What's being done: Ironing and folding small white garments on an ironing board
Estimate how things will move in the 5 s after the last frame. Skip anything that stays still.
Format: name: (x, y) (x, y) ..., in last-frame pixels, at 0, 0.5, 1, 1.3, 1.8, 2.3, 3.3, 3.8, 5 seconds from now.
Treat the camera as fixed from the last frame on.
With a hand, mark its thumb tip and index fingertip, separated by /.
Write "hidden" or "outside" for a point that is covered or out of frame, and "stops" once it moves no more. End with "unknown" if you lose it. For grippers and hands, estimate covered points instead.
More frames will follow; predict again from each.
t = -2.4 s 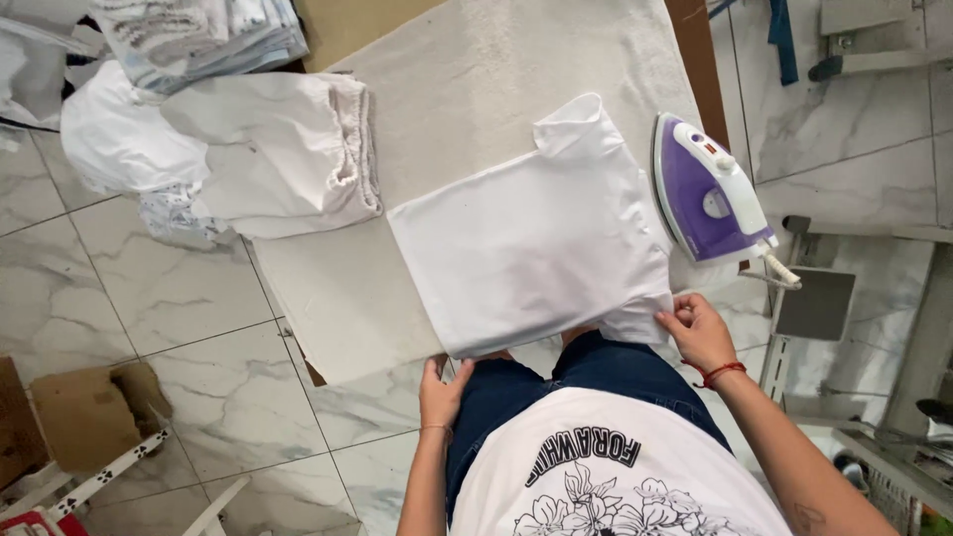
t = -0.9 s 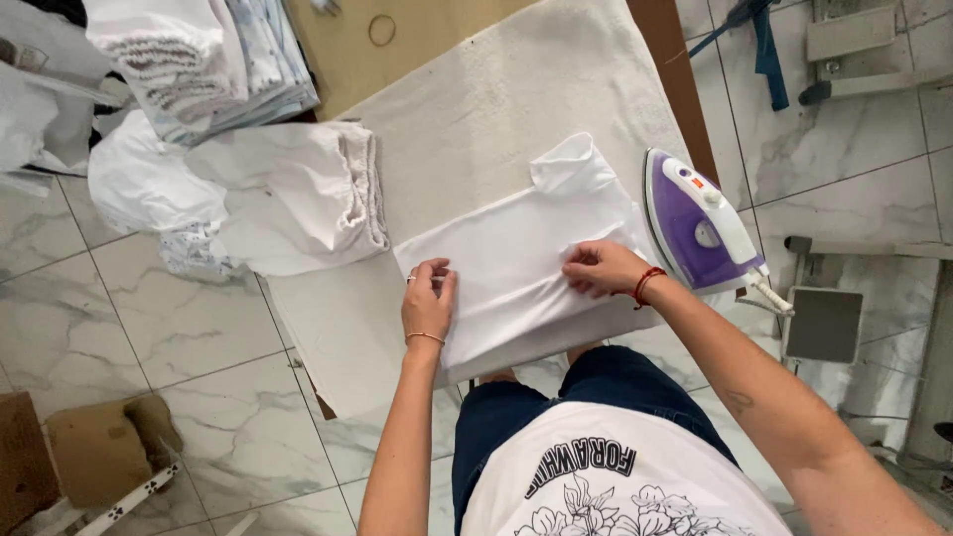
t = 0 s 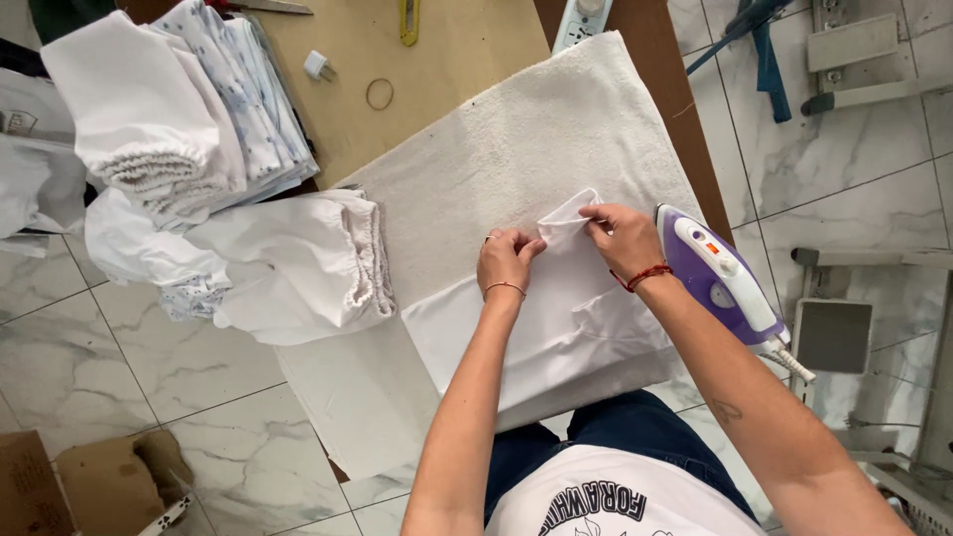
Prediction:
small white T-shirt: (551, 313) (543, 317) (552, 342) (549, 356) (542, 365) (542, 331) (548, 365) stops
left hand: (543, 244)/(534, 248) (425, 227)/(412, 219) (458, 334)/(449, 336) (452, 392)/(460, 394) (416, 341)/(408, 335) (484, 303)/(468, 307) (418, 402)/(425, 396) (449, 387)/(429, 394) (488, 325)/(489, 333)
right hand: (591, 227)/(580, 215) (580, 218)/(587, 176) (643, 267)/(635, 255) (663, 340)/(645, 337) (621, 288)/(619, 288) (589, 264)/(584, 219) (667, 351)/(645, 348) (553, 357)/(563, 305) (553, 357)/(549, 348)

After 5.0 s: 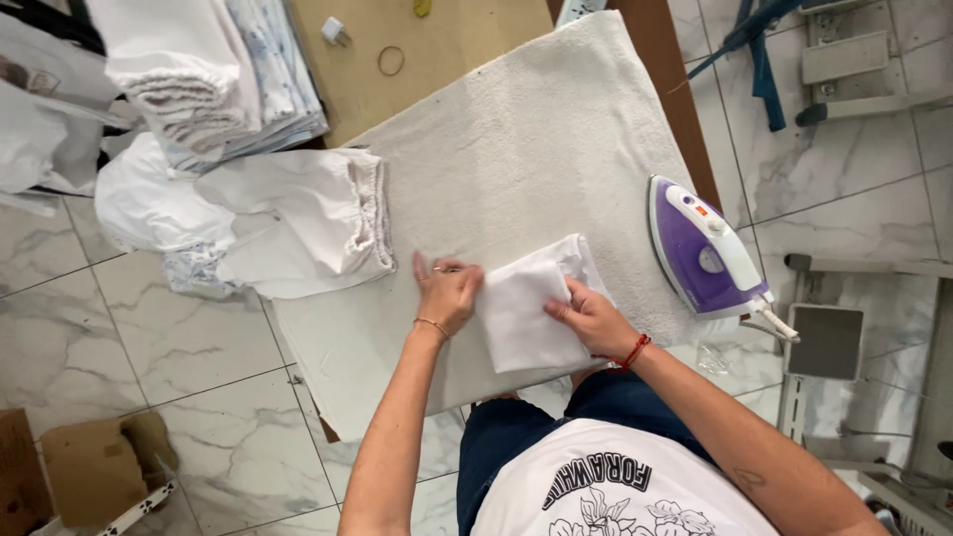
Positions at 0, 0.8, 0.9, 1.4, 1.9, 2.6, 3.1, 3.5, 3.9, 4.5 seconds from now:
small white T-shirt: (533, 310) (538, 295) (534, 294) (535, 292) (536, 297) (540, 286) (544, 286) (545, 288) (551, 286) (533, 297)
left hand: (483, 273)/(484, 285) (529, 344)/(547, 317) (532, 345)/(552, 324) (541, 309)/(533, 272) (520, 334)/(489, 328) (517, 364)/(523, 348) (502, 334)/(495, 335) (512, 341)/(508, 327) (564, 328)/(507, 263) (553, 331)/(494, 295)
right hand: (545, 299)/(541, 293) (572, 261)/(582, 260) (570, 262)/(580, 262) (540, 290)/(540, 256) (575, 292)/(570, 267) (593, 291)/(593, 283) (580, 304)/(586, 301) (582, 272)/(594, 263) (584, 237)/(588, 227) (490, 247)/(489, 236)

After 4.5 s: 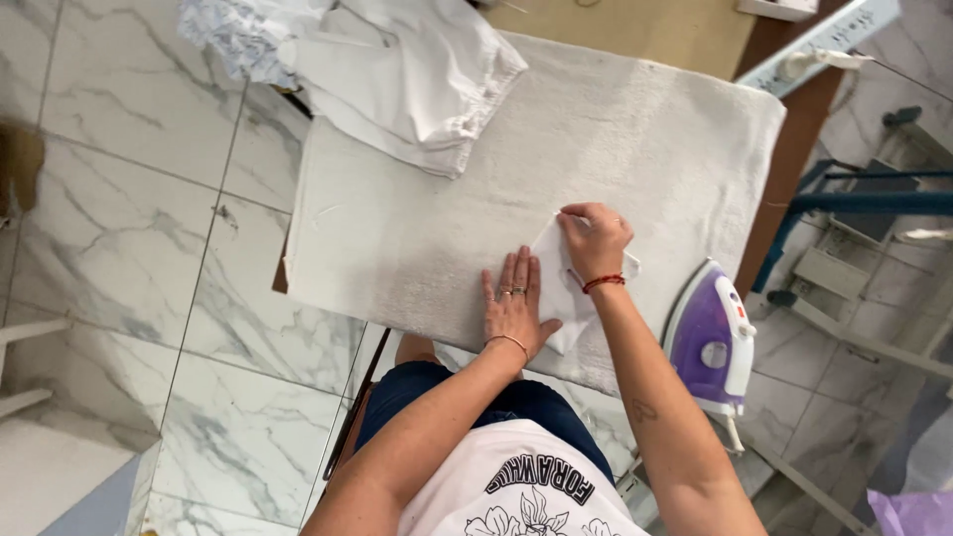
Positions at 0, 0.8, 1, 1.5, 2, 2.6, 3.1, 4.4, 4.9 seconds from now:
small white T-shirt: (563, 283) (571, 277) (573, 286) (564, 282) (557, 282) (588, 266) (584, 101) stops
purple and white iron: (710, 341) (710, 341) (710, 341) (688, 348) (619, 334) (682, 352) (672, 321) (677, 299) (677, 299)
small white T-shirt: (268, 9) (268, 9) (268, 9) (268, 9) (268, 9) (268, 9) (268, 9) outside outside
left hand: (558, 323)/(534, 258) (553, 342)/(522, 265) (535, 333)/(510, 274) (499, 311)/(490, 308) (493, 309)/(486, 308) (591, 255)/(575, 248) (583, 129)/(577, 80) outside (22, 102)/(42, 134)
right hand: (558, 215)/(567, 206) (529, 268)/(524, 233) (652, 281)/(668, 265) (677, 334)/(714, 318) (614, 337)/(631, 303) (694, 346)/(714, 324) (687, 313)/(709, 289) (423, 251)/(480, 206) (68, 146)/(83, 116)

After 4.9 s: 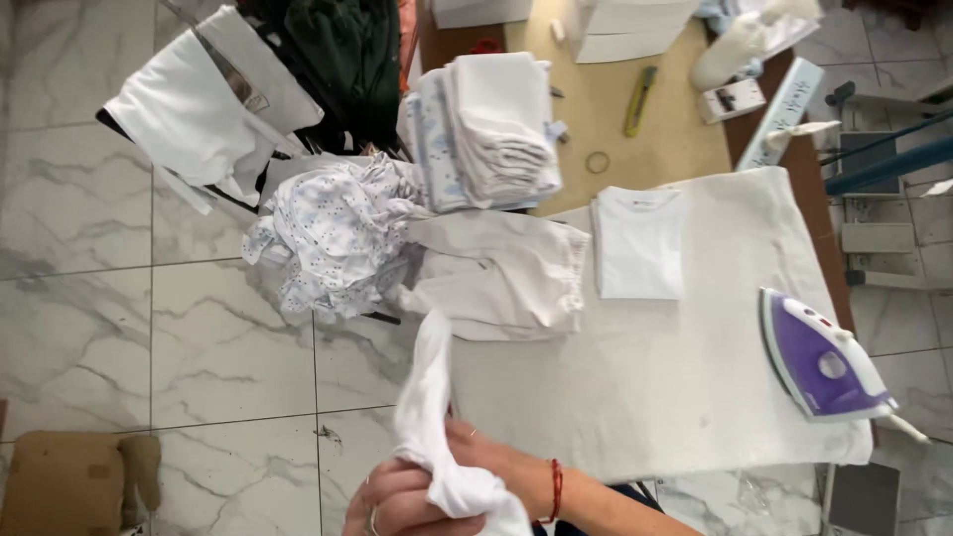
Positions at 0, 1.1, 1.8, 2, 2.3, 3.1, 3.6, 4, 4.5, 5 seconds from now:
purple and white iron: (822, 357) (822, 357) (822, 357) (822, 357) (822, 357) (809, 347) (674, 363) (720, 449) (689, 462) (666, 456)
small white T-shirt: (444, 439) (749, 404) (698, 372) (699, 373) (720, 384) (709, 390) (684, 388) (681, 378) stops
left hand: (453, 495)/(459, 509) (613, 354)/(593, 343) (635, 491)/(627, 484) (629, 488)/(626, 484) (629, 494)/(632, 493) (604, 486)/(598, 491) (607, 500)/(592, 494) (608, 501)/(603, 498) (607, 501)/(601, 501) (599, 503)/(595, 500)
right hand: (445, 502)/(418, 466) (830, 318)/(830, 299) (775, 457)/(780, 446) (775, 463)/(775, 447) (806, 462)/(813, 459) (845, 366)/(878, 346) (717, 403)/(715, 372) (751, 498)/(721, 469) (710, 511)/(683, 479) (687, 490)/(666, 452)

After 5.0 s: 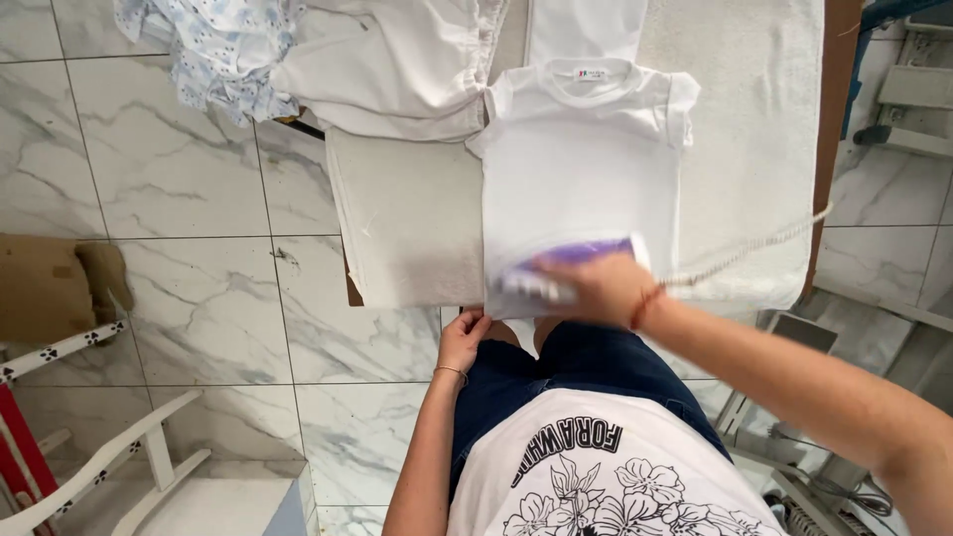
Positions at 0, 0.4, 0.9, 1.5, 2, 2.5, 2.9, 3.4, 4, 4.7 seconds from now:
purple and white iron: (569, 277) (576, 162) (581, 189) (657, 227) (672, 219) (656, 209) (610, 217) (590, 207) (780, 195) (789, 189)
small white T-shirt: (584, 182) (583, 203) (590, 204) (592, 191) (589, 199) (587, 194) (602, 188) (603, 186) (606, 205) (587, 265)
left hand: (491, 316)/(490, 313) (489, 316)/(488, 315) (489, 317)/(489, 313) (491, 317)/(488, 312) (486, 316)/(481, 315) (488, 316)/(482, 315) (488, 320)/(486, 317) (472, 327)/(474, 323) (509, 258)/(490, 250) (490, 322)/(466, 306)
right hand: (552, 296)/(537, 256) (557, 185)/(565, 138) (553, 212)/(555, 168) (631, 239)/(659, 193) (661, 208)/(696, 174) (637, 225)/(658, 179) (594, 245)/(596, 200) (585, 237)/(590, 193) (780, 187)/(836, 159) (657, 313)/(662, 311)

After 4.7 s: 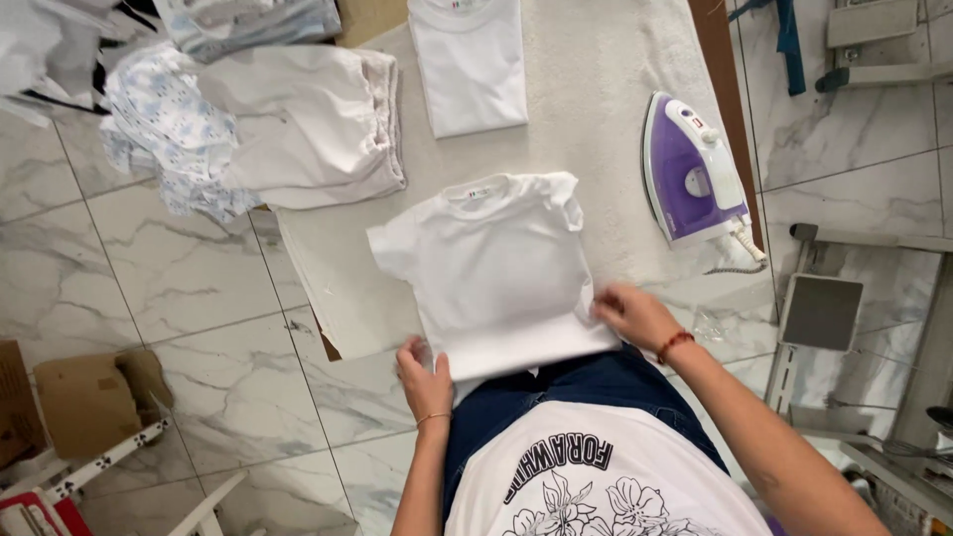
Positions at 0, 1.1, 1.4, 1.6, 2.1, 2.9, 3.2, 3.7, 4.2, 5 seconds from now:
purple and white iron: (695, 170) (695, 170) (695, 170) (695, 170) (695, 170) (695, 170) (695, 170) (695, 170) (676, 164) (598, 222)
small white T-shirt: (499, 280) (482, 254) (473, 262) (469, 267) (466, 264) (472, 254) (472, 258) (478, 253) stops
left hand: (443, 350)/(419, 340) (564, 221)/(557, 223) (554, 225)/(547, 214) (564, 246)/(554, 226) (544, 232)/(530, 224) (559, 243)/(539, 193) (564, 261)/(536, 186) (573, 271)/(555, 181) (602, 253)/(628, 211) (509, 171)/(490, 172)
right hand: (595, 308)/(602, 305) (588, 169)/(563, 167) (564, 202)/(546, 202) (555, 212)/(545, 215) (555, 204)/(560, 198) (553, 207)/(553, 181) (581, 206)/(585, 170) (586, 220)/(604, 169) (668, 158)/(710, 126) (574, 215)/(579, 176)

